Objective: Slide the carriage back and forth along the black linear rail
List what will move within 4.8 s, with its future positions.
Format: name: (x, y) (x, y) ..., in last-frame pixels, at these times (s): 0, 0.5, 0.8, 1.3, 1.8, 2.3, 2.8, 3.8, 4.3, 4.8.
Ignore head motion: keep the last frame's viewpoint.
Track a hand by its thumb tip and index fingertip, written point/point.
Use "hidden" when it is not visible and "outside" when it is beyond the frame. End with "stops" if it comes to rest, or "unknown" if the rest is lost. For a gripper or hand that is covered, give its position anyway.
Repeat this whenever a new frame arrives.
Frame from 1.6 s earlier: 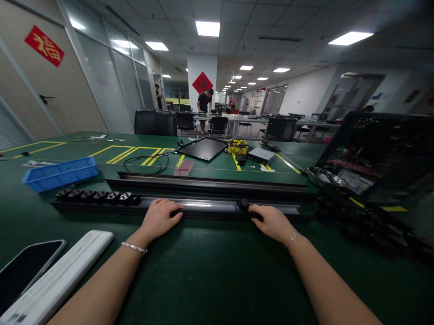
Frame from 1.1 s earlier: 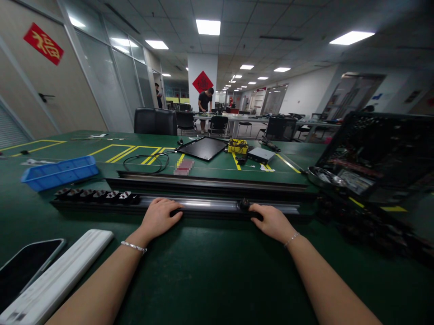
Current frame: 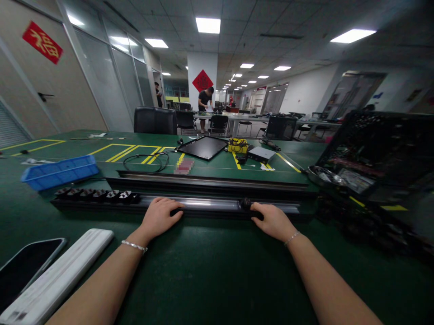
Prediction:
small black rail carriage: (245, 204) (248, 205) (248, 205) (249, 205) (249, 205) (250, 205) (251, 205) (254, 205) stops
right hand: (255, 218)/(250, 212) (255, 217)/(253, 213) (256, 212)/(254, 213) (257, 208)/(258, 210) (258, 205)/(258, 199) (259, 206)/(258, 199) (260, 205)/(258, 199) (263, 206)/(258, 199) stops

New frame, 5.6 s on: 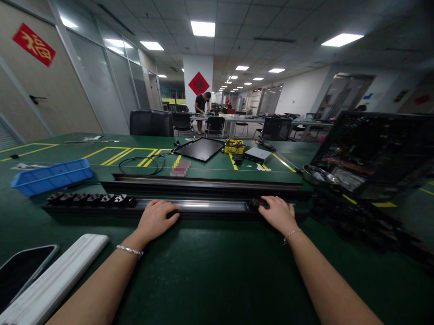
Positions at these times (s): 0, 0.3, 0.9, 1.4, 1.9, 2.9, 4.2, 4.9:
small black rail carriage: (253, 206) (254, 206) (255, 206) (256, 206) (256, 206) (259, 206) stops
right hand: (261, 206)/(261, 199) (261, 206)/(263, 199) (263, 206)/(263, 199) (264, 206)/(263, 199) (264, 205)/(263, 199) (266, 206)/(263, 199) (270, 206)/(268, 199) (270, 206)/(270, 199)

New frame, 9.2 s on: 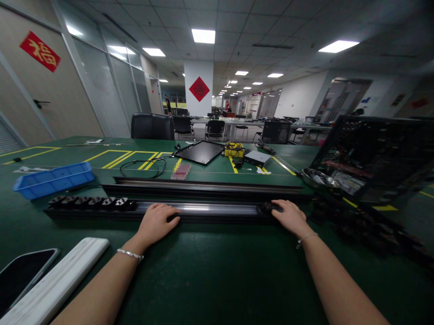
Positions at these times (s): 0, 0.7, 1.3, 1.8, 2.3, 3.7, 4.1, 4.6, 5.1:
small black rail carriage: (266, 209) (267, 209) (267, 208) (268, 209) (270, 209) (272, 209) (273, 209) stops
right hand: (274, 210)/(272, 202) (274, 210)/(271, 203) (275, 210)/(272, 203) (275, 209)/(271, 202) (277, 209)/(272, 202) (279, 209)/(278, 202) (279, 209)/(282, 202) stops

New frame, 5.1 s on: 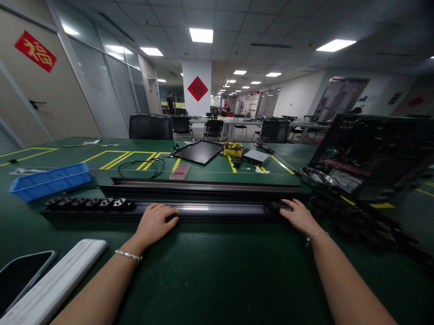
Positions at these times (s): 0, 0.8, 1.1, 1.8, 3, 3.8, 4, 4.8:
small black rail carriage: (275, 208) (277, 208) (278, 208) (279, 208) (282, 207) stops
right hand: (280, 208)/(281, 201) (282, 209)/(282, 202) (283, 209)/(282, 201) (285, 209)/(283, 201) (287, 209)/(283, 201) stops

